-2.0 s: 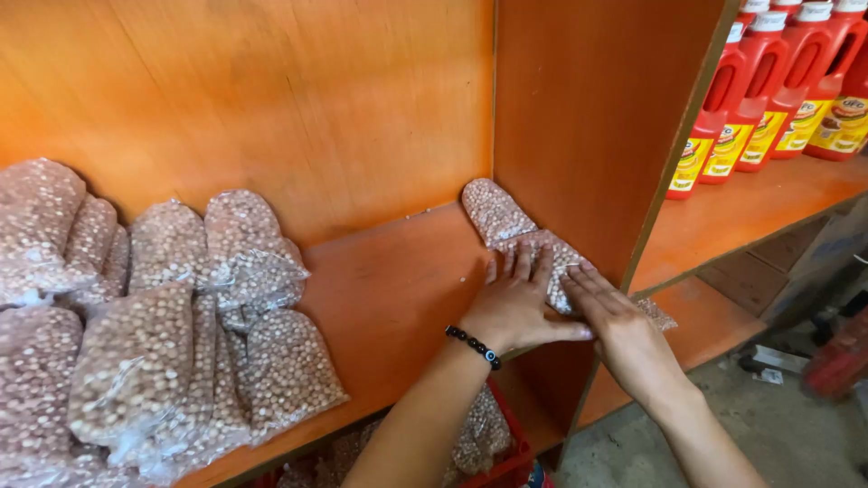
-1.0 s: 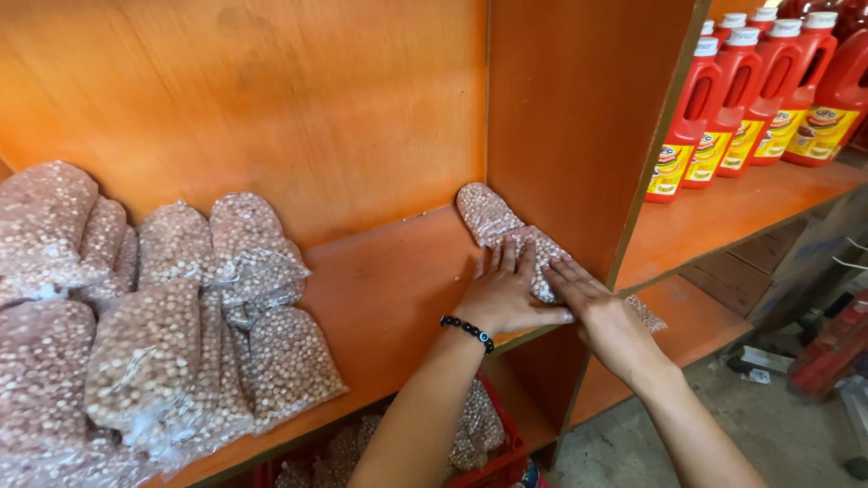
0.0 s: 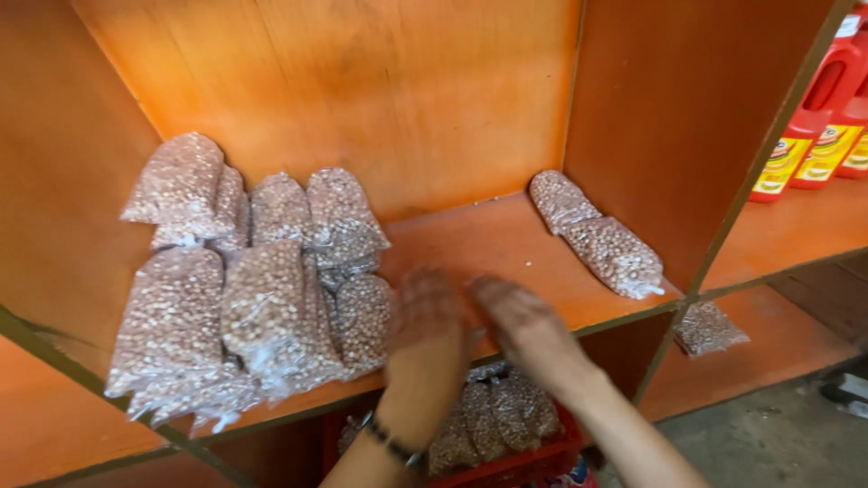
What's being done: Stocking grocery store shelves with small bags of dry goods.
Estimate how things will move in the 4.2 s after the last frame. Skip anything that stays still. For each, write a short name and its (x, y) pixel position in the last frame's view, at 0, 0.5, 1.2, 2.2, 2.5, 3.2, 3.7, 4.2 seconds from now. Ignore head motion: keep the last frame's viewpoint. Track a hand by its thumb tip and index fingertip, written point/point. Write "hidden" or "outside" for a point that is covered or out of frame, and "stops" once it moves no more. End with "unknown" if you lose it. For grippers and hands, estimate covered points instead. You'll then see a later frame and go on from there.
clear bag of beans: (364, 321) (363, 311) (376, 307) (543, 186) (553, 174) (549, 179) (554, 182) (555, 185)
left hand: (473, 334)/(437, 274) (357, 365)/(353, 330) (382, 360)/(378, 309) (535, 205)/(541, 170) (542, 182)/(552, 153) (552, 204)/(552, 196) (550, 193)/(545, 164) (578, 218)/(550, 171)
right hand: (495, 326)/(475, 288) (389, 373)/(377, 326) (432, 342)/(404, 309) (582, 199)/(563, 167) (583, 176)/(566, 151) (557, 165)/(549, 153) (547, 160)/(540, 161) (551, 165)/(532, 162)

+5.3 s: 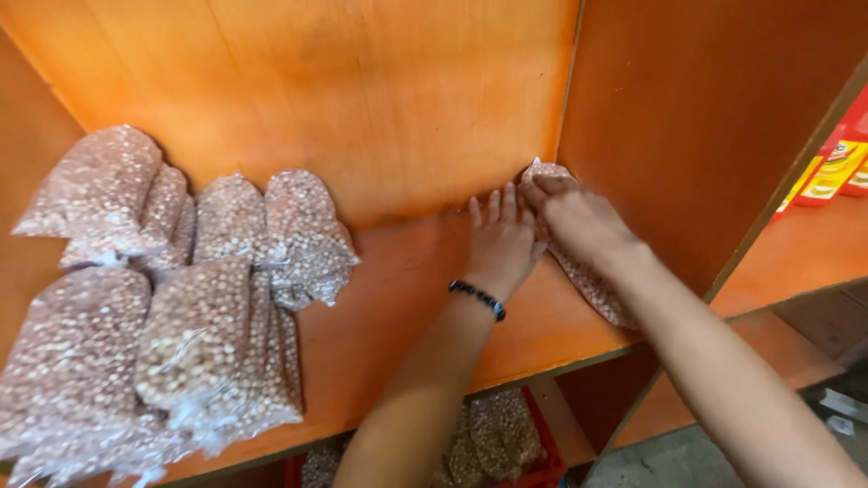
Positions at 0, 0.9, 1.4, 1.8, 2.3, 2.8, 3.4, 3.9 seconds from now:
clear bag of beans: (305, 224) (297, 205) (358, 228) (531, 253) (612, 266) (602, 256) (606, 253) (611, 256)
left hand: (547, 240)/(524, 196) (296, 243)/(277, 210) (356, 262)/(333, 200) (514, 268)/(525, 207) (586, 262)/(613, 220) (573, 252)/(592, 218) (589, 239)/(597, 210) (589, 248)/(600, 212)
right hand: (547, 213)/(527, 182) (308, 268)/(304, 207) (371, 244)/(353, 205) (558, 281)/(538, 229) (649, 303)/(631, 244) (636, 283)/(620, 233) stops

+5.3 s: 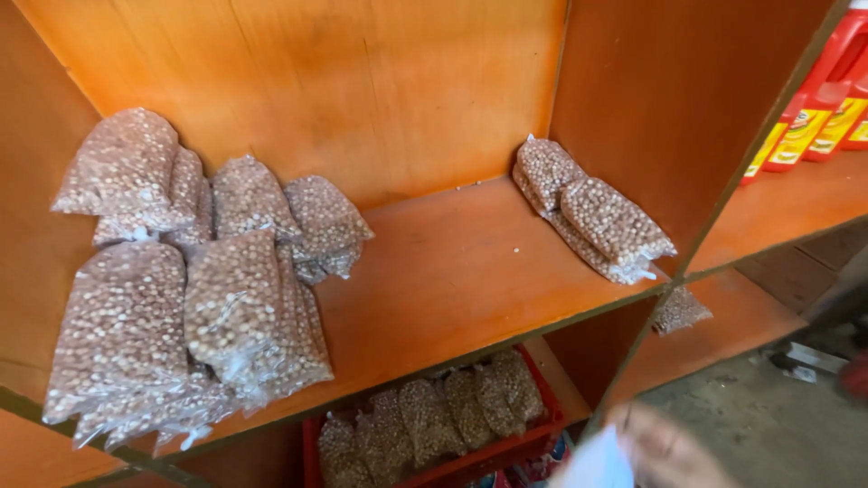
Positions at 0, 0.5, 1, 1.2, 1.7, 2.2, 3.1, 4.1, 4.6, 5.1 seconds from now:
clear bag of beans: (232, 297) (232, 297) (232, 297) (232, 297) (234, 290) (274, 285) (539, 236) (555, 156) (550, 139) (549, 136)
right hand: (621, 438)/(605, 431) (773, 328)/(762, 312) (388, 379)/(365, 371) (295, 386)/(260, 367) (272, 345)/(245, 321) (314, 339)/(284, 302) (541, 314)/(587, 237) (580, 189)/(566, 149) (580, 161)/(562, 132) (577, 157)/(568, 135)

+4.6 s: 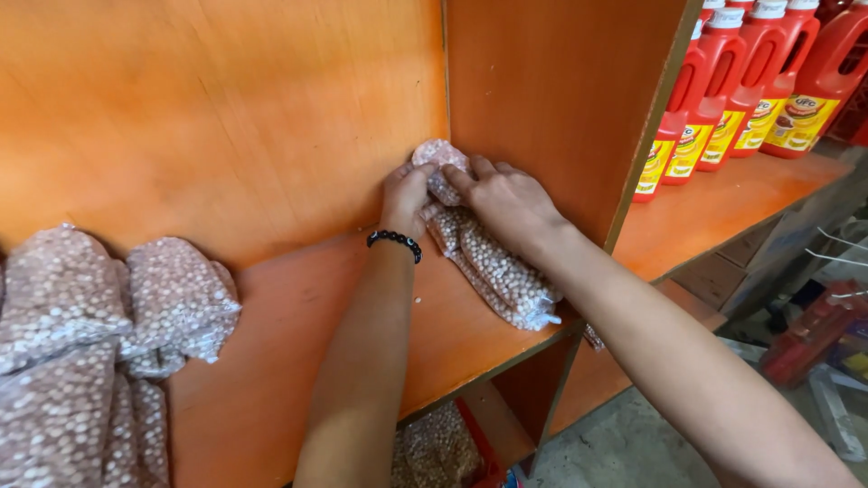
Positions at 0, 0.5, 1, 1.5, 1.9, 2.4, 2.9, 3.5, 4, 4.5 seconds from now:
clear bag of beans: (443, 171) (441, 168) (446, 167) (454, 169) (449, 154) (458, 182) stops
clear bag of beans: (54, 423) (54, 423) (54, 423) (54, 423) (54, 423) (54, 423) (54, 423) (54, 423) (54, 423) (69, 448)
left hand: (431, 163)/(437, 157) (436, 160)/(442, 153) (456, 162)/(451, 143) (456, 166)/(444, 146) (452, 155)/(443, 135) (430, 216)/(406, 164) outside outside outside outside
right hand: (478, 194)/(454, 163) (477, 189)/(463, 164) (487, 204)/(466, 197) (447, 222)/(464, 180) (443, 222)/(464, 163) (448, 226)/(467, 171) (372, 453)/(335, 403) (201, 458)/(219, 447) (169, 456)/(189, 442) outside

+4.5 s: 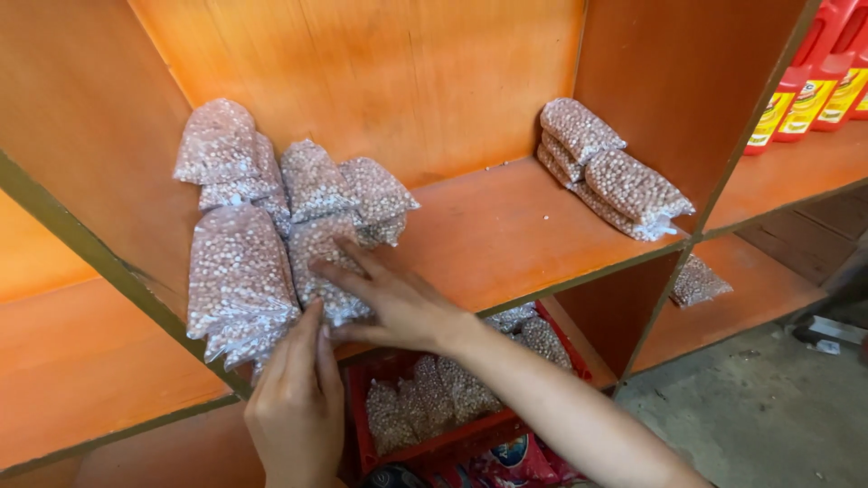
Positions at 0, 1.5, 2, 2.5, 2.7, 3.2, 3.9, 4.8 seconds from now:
clear bag of beans: (327, 267) (584, 168) (625, 152) (625, 151) (631, 159) (640, 161) (646, 163) (656, 167)
left hand: (321, 331)/(312, 302) (588, 160)/(575, 151) (621, 138)/(620, 140) (623, 129)/(602, 132) (642, 134)/(632, 121) (641, 140)/(631, 129) (640, 141)/(631, 126) (543, 279)/(527, 233)
right hand: (334, 338)/(314, 261) (600, 242)/(603, 198) (660, 207)/(652, 160) (668, 185)/(658, 146) (669, 186)/(656, 151) (657, 203)/(659, 151) (665, 202)/(660, 152) (594, 232)/(592, 186)

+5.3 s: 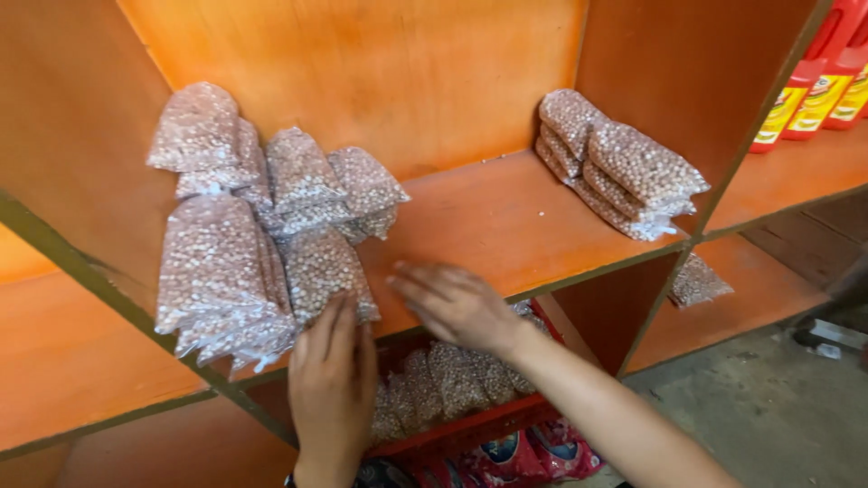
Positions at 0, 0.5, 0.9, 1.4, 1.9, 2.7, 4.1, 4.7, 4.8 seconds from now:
clear bag of beans: (327, 275) (319, 271) (325, 274) (345, 289) (393, 272) (554, 137) (579, 100) stops
left hand: (368, 330)/(350, 297) (331, 332)/(312, 300) (347, 329)/(327, 290) (343, 331)/(341, 268) (383, 282)/(391, 238) (546, 153)/(560, 108) (559, 117)/(583, 69) (580, 87)/(577, 71) (580, 85)/(575, 67)
right hand: (409, 304)/(394, 275) (369, 315)/(330, 283) (376, 305)/(346, 284) (401, 300)/(376, 281) (445, 279)/(420, 248) (605, 161)/(598, 121) (616, 111)/(606, 99) (606, 123)/(590, 84) (603, 128)/(590, 83)

